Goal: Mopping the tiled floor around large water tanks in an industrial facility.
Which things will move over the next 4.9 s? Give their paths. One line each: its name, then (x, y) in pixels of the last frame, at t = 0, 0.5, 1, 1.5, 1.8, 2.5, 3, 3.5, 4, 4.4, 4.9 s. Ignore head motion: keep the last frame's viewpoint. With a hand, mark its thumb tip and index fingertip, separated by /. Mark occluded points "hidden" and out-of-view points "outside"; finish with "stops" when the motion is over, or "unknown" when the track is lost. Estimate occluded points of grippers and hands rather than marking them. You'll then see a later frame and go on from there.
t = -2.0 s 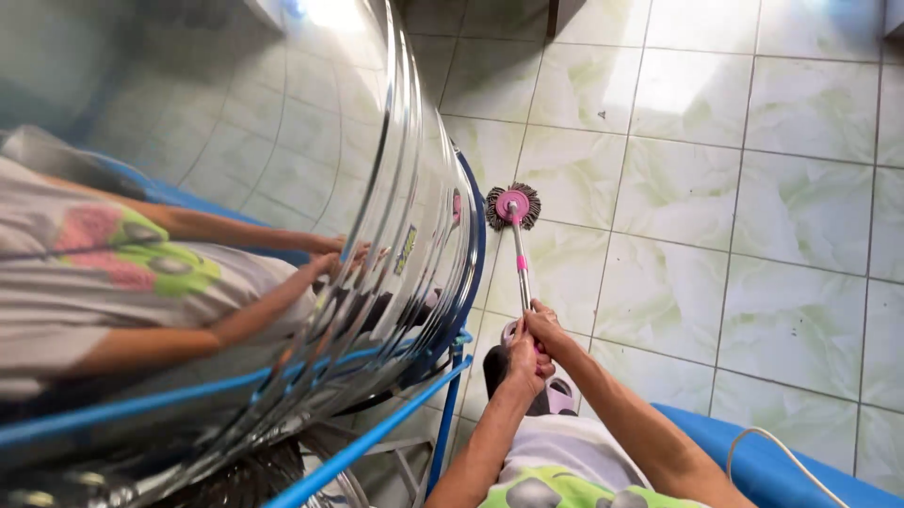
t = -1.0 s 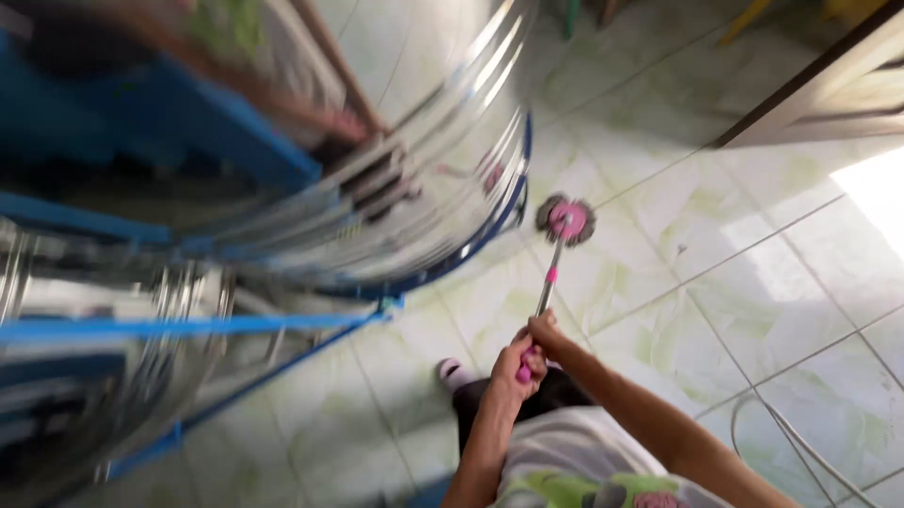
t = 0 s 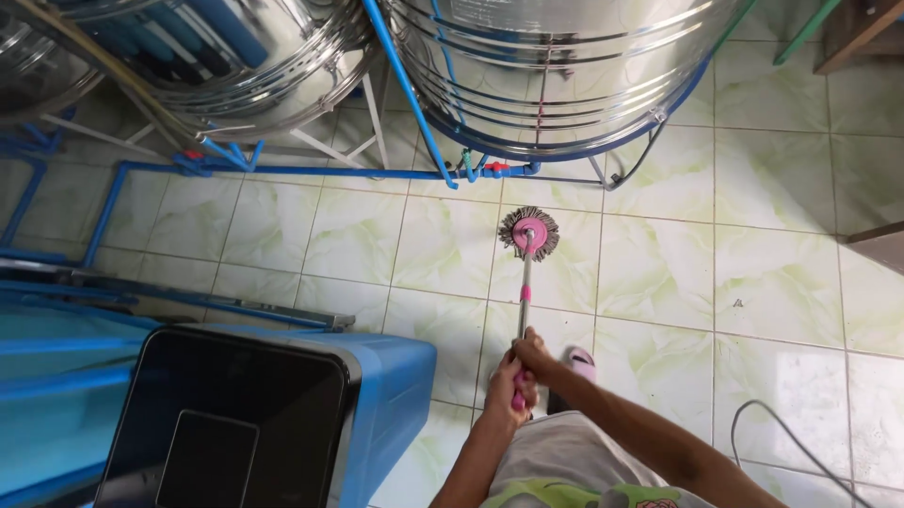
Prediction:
pink spin mop with metal handle: (525, 294) (585, 254) (623, 293) (563, 218) (604, 250) (602, 268) (480, 193) (595, 255) (631, 293) (480, 294) (528, 302)
left hand: (518, 355)/(521, 348) (615, 331)/(617, 332) (674, 349)/(676, 358) (600, 267)/(577, 272) (664, 296)/(669, 308) (657, 295)/(669, 301) (542, 232)/(527, 240) (674, 265)/(686, 265) (712, 270)/(724, 271) (545, 286)/(542, 289) (618, 300)/(586, 274)
right hand: (518, 340)/(520, 340) (607, 315)/(610, 326) (692, 363)/(679, 368) (611, 271)/(604, 274) (673, 311)/(669, 315) (696, 301)/(682, 301) (528, 216)/(528, 218) (717, 262)/(695, 257) (766, 273)/(739, 270) (552, 279)/(541, 278) (626, 285)/(601, 281)

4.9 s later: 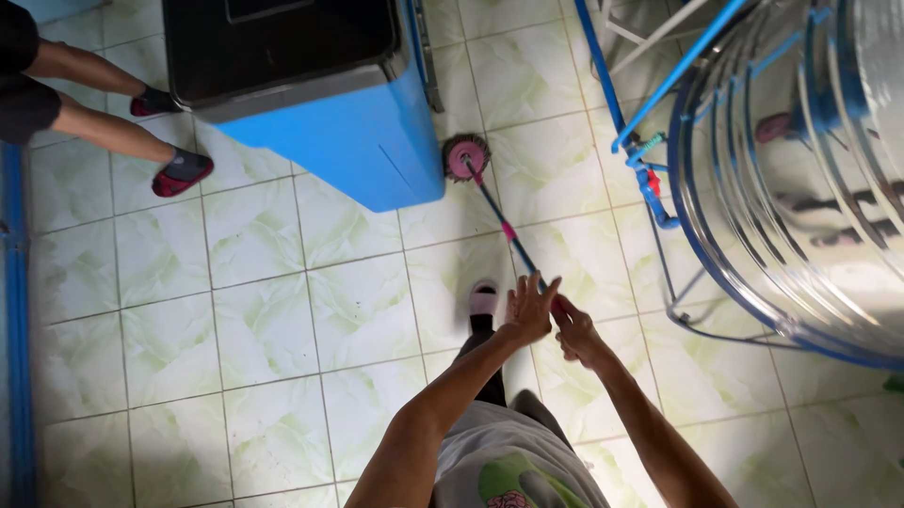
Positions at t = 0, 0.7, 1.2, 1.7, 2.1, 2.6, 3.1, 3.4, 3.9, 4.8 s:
pink spin mop with metal handle: (508, 231) (544, 415) (427, 365) (361, 339) (390, 436) (366, 403) (274, 363) (233, 370) (267, 301) (154, 242)
left hand: (542, 317)/(558, 279) (642, 499)/(626, 475) (485, 433)/(491, 417) (402, 406)/(402, 365) outside/(419, 473) (369, 461)/(383, 479) (247, 413)/(249, 417) (149, 452)/(167, 443) (168, 360)/(189, 350) (28, 251)/(57, 247)
right hand: (560, 316)/(556, 295) outside/(644, 484) (489, 455)/(495, 436) (388, 427)/(389, 420) outside (380, 466)/(376, 480) (276, 397)/(279, 400) (236, 374)/(229, 385) (243, 320)/(228, 327) (94, 242)/(106, 245)

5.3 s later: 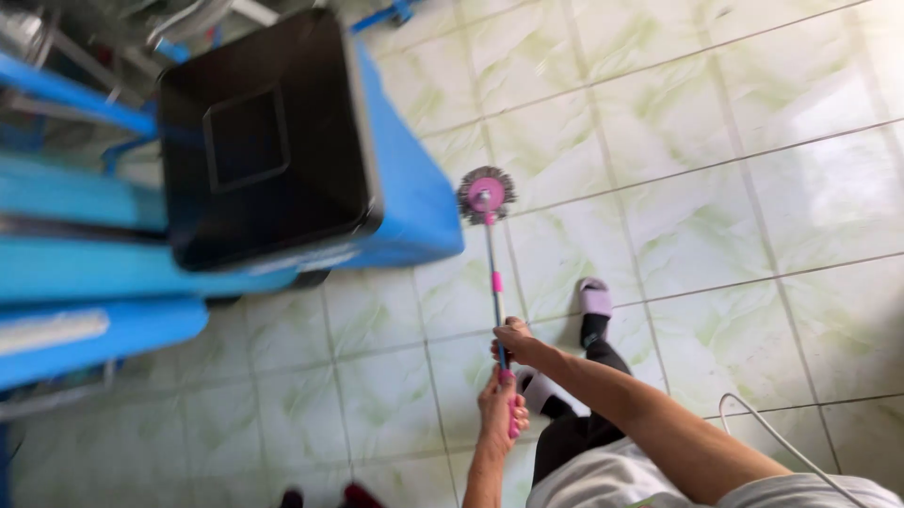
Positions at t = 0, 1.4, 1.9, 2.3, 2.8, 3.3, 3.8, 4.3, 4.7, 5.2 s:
pink spin mop with metal handle: (496, 282) (622, 303) (740, 209) (763, 263) (819, 65) outside outside outside outside outside
left hand: (509, 372)/(501, 360) (598, 349)/(602, 332) (701, 265)/(695, 267) (726, 348)/(724, 356) (774, 155)/(775, 166) (850, 10)/(848, 23) outside outside outside outside
right hand: (496, 332)/(497, 329) (606, 394)/(618, 374) (730, 291)/(728, 274) (760, 360)/(757, 348) (807, 120)/(789, 128) outside outside outside outside outside

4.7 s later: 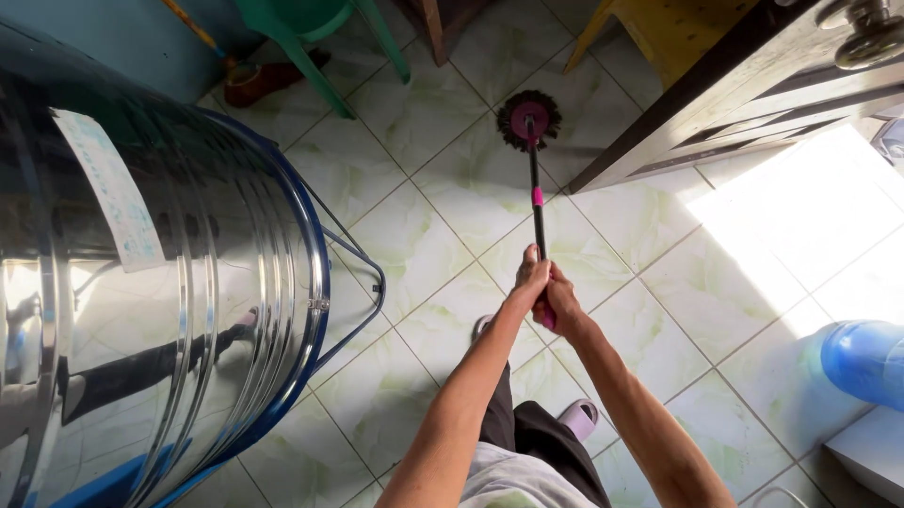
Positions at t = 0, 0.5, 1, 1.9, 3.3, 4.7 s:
pink spin mop with metal handle: (537, 196) (498, 268) (470, 205) (396, 253) (508, 337) (775, 272)
left hand: (546, 262)/(533, 244) (538, 344)/(531, 347) (494, 264)/(481, 250) (444, 308)/(427, 294) (495, 399)/(482, 363) (734, 322)/(726, 330)
right hand: (545, 280)/(540, 262) (536, 365)/(526, 349) (493, 280)/(489, 262) (434, 327)/(428, 306) (480, 432)/(498, 409) (730, 322)/(717, 318)

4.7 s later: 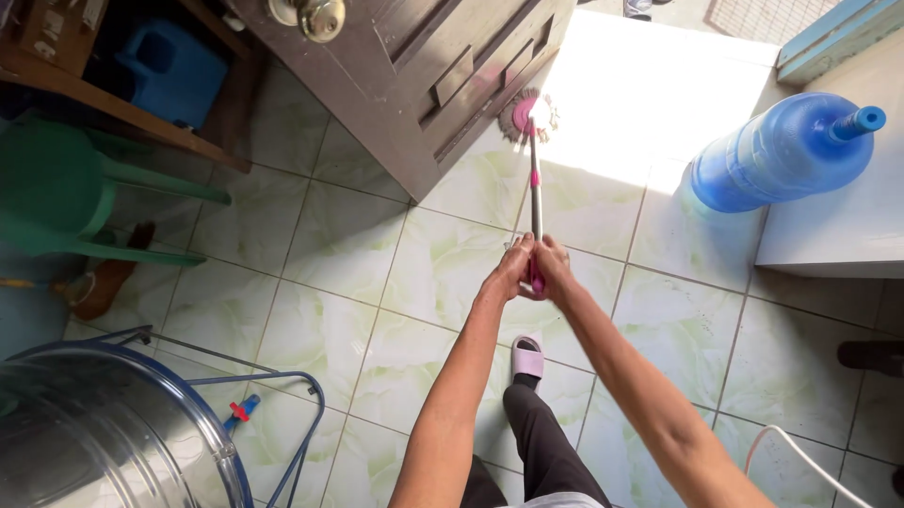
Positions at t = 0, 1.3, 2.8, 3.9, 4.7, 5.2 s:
pink spin mop with metal handle: (535, 178) (567, 197) (601, 101) (635, 149) (755, 16) outside
left hand: (531, 238)/(537, 247) (552, 287)/(543, 278) (630, 176)/(610, 171) (659, 257)/(624, 240) (742, 52)/(738, 59) (740, 45)/(697, 50)
right hand: (538, 238)/(529, 240) (549, 248)/(555, 241) (601, 172)/(607, 148) (614, 199)/(616, 209) (703, 85)/(707, 81) (665, 48)/(662, 55)

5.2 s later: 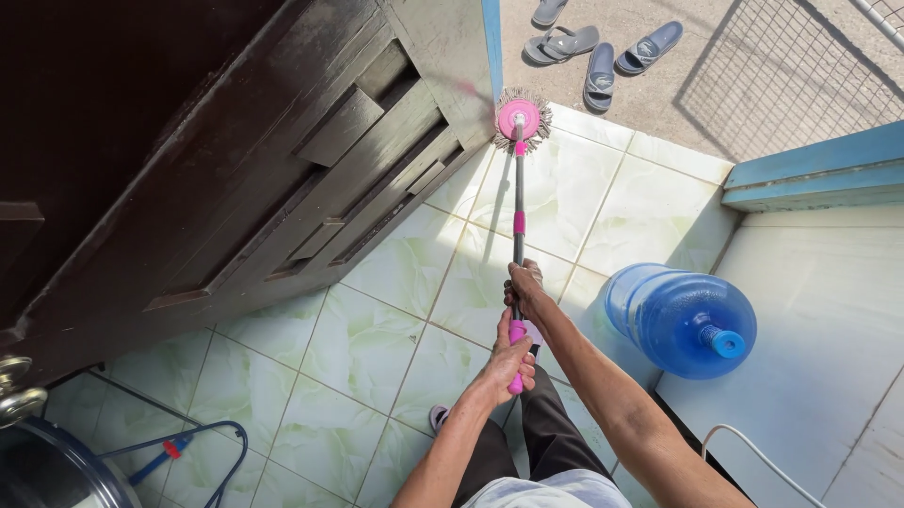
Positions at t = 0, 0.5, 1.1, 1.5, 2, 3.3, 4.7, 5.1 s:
pink spin mop with metal handle: (518, 222) (668, 261) (521, 230) (526, 294) (525, 249) (471, 342) (391, 418) (340, 476)
left hand: (529, 341)/(510, 312) (654, 380)/(631, 344) (517, 340)/(509, 321) (534, 422)/(520, 399) (529, 359)/(519, 340) (504, 452)/(500, 427) outside outside
right hand: (512, 265)/(518, 261) (650, 300)/(654, 289) (513, 272)/(519, 267) (520, 339)/(539, 318) (519, 290)/(534, 271) (490, 364)/(490, 357) (413, 428)/(414, 408) (364, 485)/(371, 459)

